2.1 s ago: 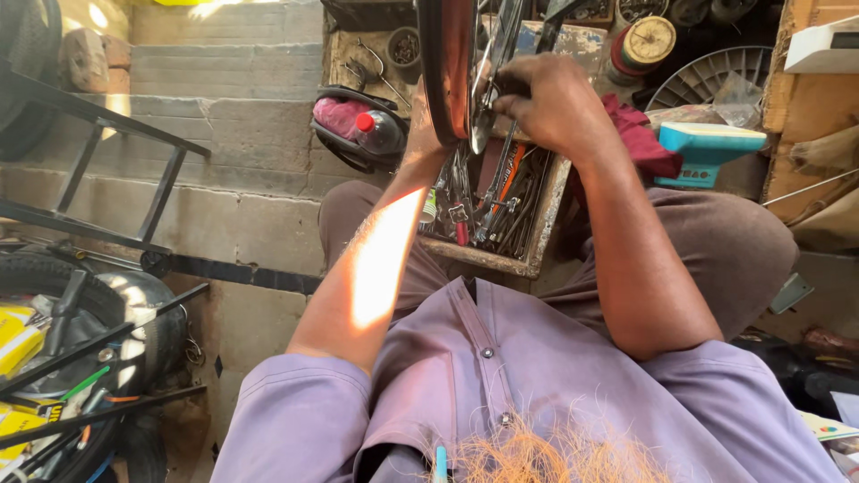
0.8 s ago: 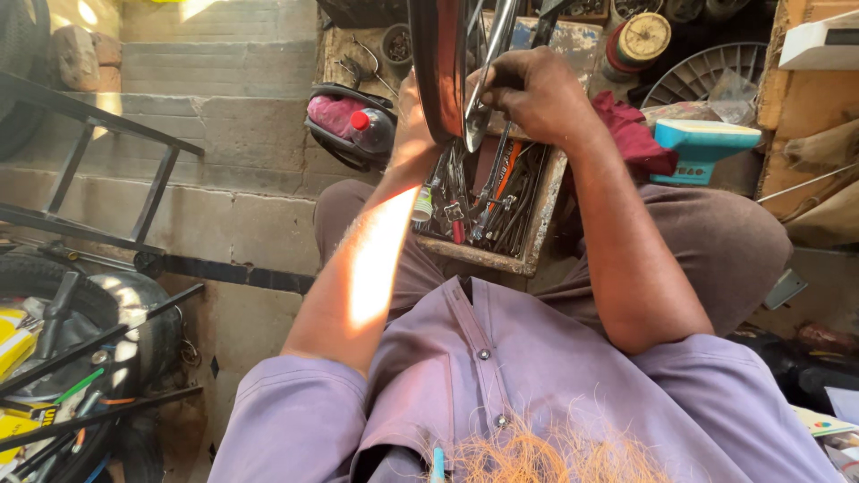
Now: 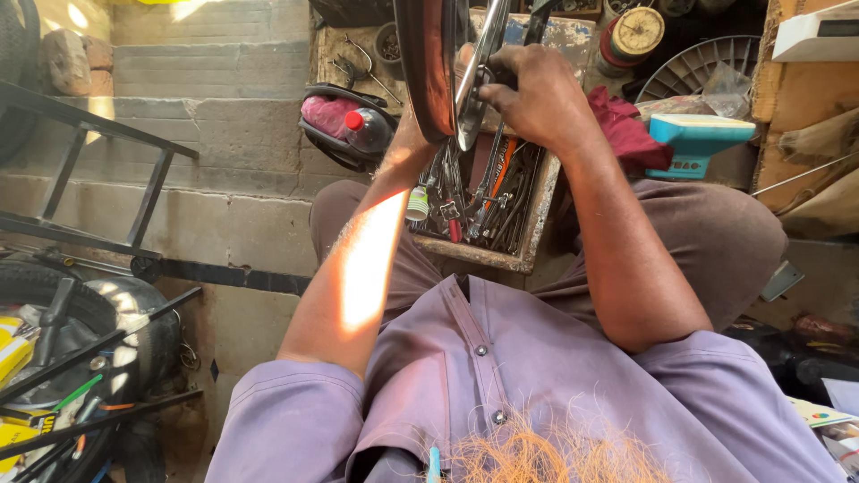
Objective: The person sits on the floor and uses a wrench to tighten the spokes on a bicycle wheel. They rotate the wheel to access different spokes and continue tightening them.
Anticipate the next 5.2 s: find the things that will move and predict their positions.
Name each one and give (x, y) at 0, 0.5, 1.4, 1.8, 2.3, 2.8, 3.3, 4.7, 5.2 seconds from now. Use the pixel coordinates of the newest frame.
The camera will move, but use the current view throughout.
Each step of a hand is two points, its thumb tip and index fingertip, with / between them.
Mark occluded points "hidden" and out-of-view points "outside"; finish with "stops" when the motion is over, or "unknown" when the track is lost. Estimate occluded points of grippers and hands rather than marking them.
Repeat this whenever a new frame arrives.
small metal wrench: (482, 75) (496, 58) (481, 64) (479, 75) (506, 50) (481, 81) (487, 67) (482, 76) (484, 76)
left hand: (463, 80)/(460, 57) (453, 86)/(446, 46) (469, 88)/(458, 43) (457, 74)/(450, 47) (449, 59)/(450, 45) (456, 54)/(457, 37) (455, 67)/(458, 57) (463, 88)/(455, 76) (467, 86)/(465, 70)
right hand: (482, 91)/(490, 65) (491, 61)/(488, 38) (479, 70)/(481, 51) (478, 83)/(476, 67) (506, 55)/(502, 41) (487, 90)/(480, 70) (488, 59)/(489, 37) (482, 80)/(481, 61) (479, 88)/(494, 57)

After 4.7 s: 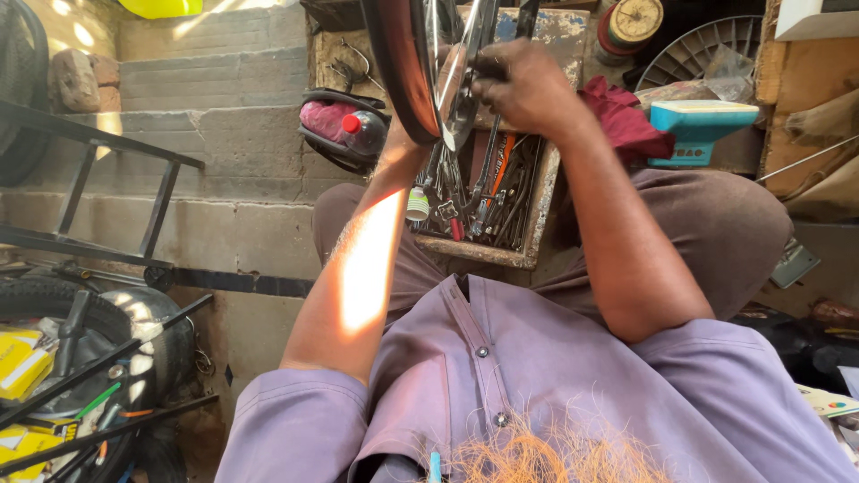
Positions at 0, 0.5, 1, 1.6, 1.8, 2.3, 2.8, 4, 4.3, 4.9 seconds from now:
small metal wrench: (471, 76) (472, 76) (487, 54) (468, 86) (468, 88) (495, 44) (474, 78) (474, 76) (478, 66) (468, 78)
left hand: (454, 89)/(446, 76) (457, 87)/(455, 70) (452, 86)/(450, 65) (454, 88)/(449, 75) (476, 83)/(476, 64) (448, 103)/(425, 57) (459, 81)/(450, 51) (451, 86)/(441, 62) (456, 86)/(437, 61) (457, 86)/(433, 53)
right hand: (470, 80)/(469, 62) (468, 88)/(481, 56) (483, 61)/(483, 40) (466, 95)/(463, 84) (474, 102)/(470, 88) (491, 57)/(491, 31) (479, 81)/(476, 59) (473, 76)/(463, 45) (478, 65)/(477, 37) (464, 85)/(470, 72)

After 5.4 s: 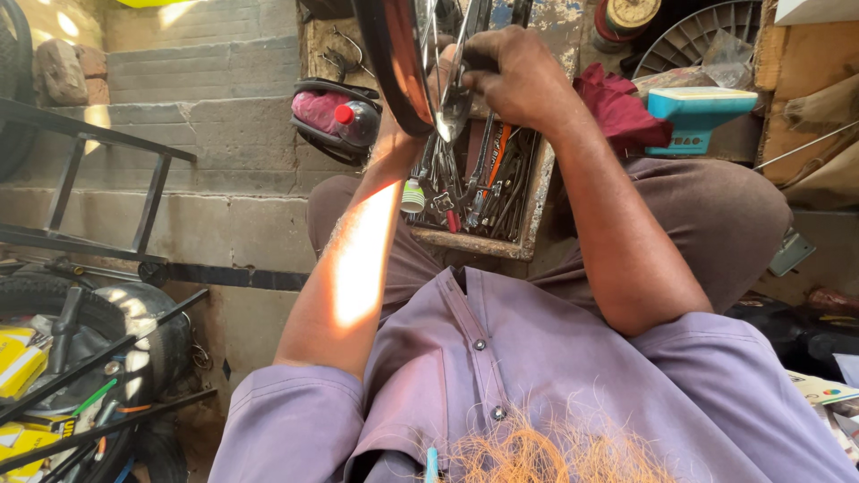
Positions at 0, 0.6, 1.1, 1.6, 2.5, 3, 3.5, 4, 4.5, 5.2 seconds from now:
small metal wrench: (462, 68) (463, 62) (468, 53) (465, 63) (464, 63) (459, 67) (461, 66) (483, 30) (467, 68) (465, 62)
left hand: (441, 64)/(407, 36) (431, 56)/(421, 27) (436, 69)/(430, 44) (457, 36)/outside (441, 70)/(436, 53) (432, 29)/(449, 19) (425, 29)/outside (435, 64)/(416, 31) (448, 87)/(444, 54) (425, 69)/(424, 47)
right hand: (465, 77)/(463, 66) (465, 67)/(466, 51) (474, 66)/(474, 39) (469, 72)/(470, 51) (467, 73)/(466, 50) (463, 64)/(464, 50) (469, 74)/(465, 55) (477, 39)/(485, 19) (472, 78)/(475, 53) (473, 61)/(468, 40)

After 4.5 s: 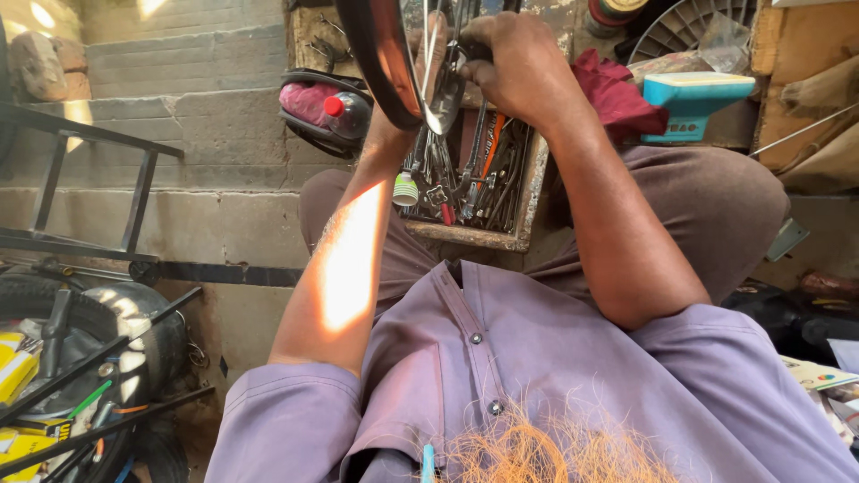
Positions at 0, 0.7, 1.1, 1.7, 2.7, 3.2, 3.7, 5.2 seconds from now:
spoked bicycle wheel: (404, 56) (396, 52) (389, 47) (401, 52) (397, 55) (401, 55) (399, 57) (391, 49)
small metal wrench: (459, 58) (456, 52) (467, 40) (451, 52) (460, 51) (458, 45) (475, 27) (450, 53)
left hand: (439, 77)/(435, 43) (416, 59)/(414, 36) (416, 68)/(419, 53) (423, 55)/(427, 42) (447, 23)/outside (446, 27)/outside (430, 52)/(426, 43) (439, 32)/(432, 12)
right hand: (464, 68)/(467, 42) (465, 50)/(459, 28) (464, 35)/(465, 17) (458, 59)/(452, 41) (465, 61)/(470, 26) (463, 54)/(463, 37) (469, 27)/(483, 2) (455, 61)/(449, 31)

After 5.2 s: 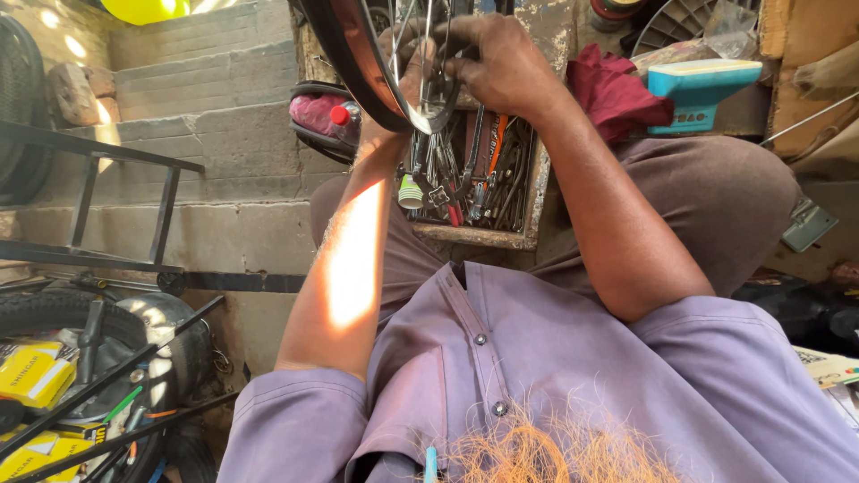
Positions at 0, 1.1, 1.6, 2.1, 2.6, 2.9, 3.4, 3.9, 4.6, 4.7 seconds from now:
spoked bicycle wheel: (387, 56) (405, 27) (404, 16) (415, 25) (403, 44) (391, 44) (388, 47) (389, 51) stops
small metal wrench: (444, 56) (444, 49) (443, 45) (464, 12) (449, 61) (442, 56) (442, 48) (441, 59) (462, 43) (454, 48)
left hand: (431, 37)/(425, 17) (430, 38)/(433, 39) (429, 58)/(424, 41) (423, 77)/(409, 64) (452, 64)/(435, 16) (421, 29)/(418, 44) (412, 24)/(427, 24) (425, 37)/(435, 51) (435, 23)/(437, 13) (434, 24)/(432, 10)
right hand: (449, 64)/(441, 35) (447, 71)/(448, 45) (450, 55)/(446, 34) (465, 25)/(467, 2) (451, 73)/(453, 50) (454, 64)/(442, 44) (445, 51)/(447, 24) (448, 67)/(445, 42) (461, 32)/(464, 8) (454, 55)/(455, 30)

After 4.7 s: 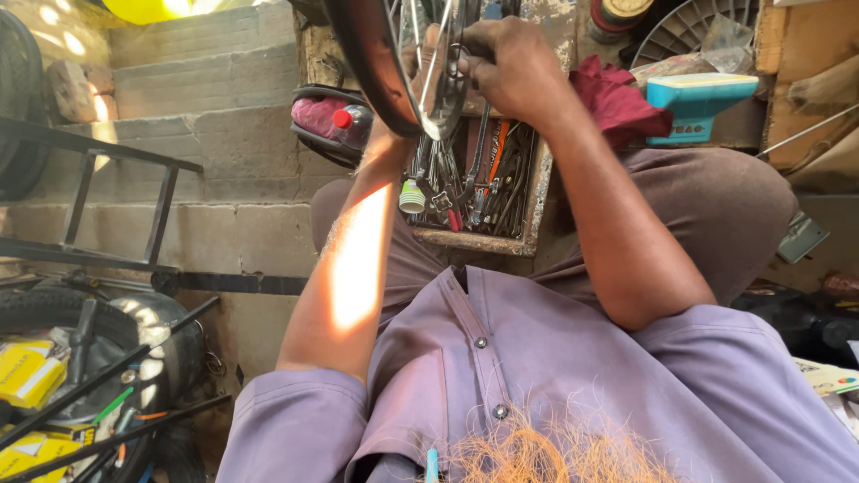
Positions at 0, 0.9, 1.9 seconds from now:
spoked bicycle wheel: (400, 59) (397, 27) (390, 18)
small metal wrench: (460, 58) (467, 41) (448, 65)
left hand: (441, 33)/(439, 20) (438, 37)/(432, 26) (435, 51)/(430, 54)
right hand: (460, 64)/(462, 40) (466, 52)/(467, 26) (456, 69)/(445, 52)

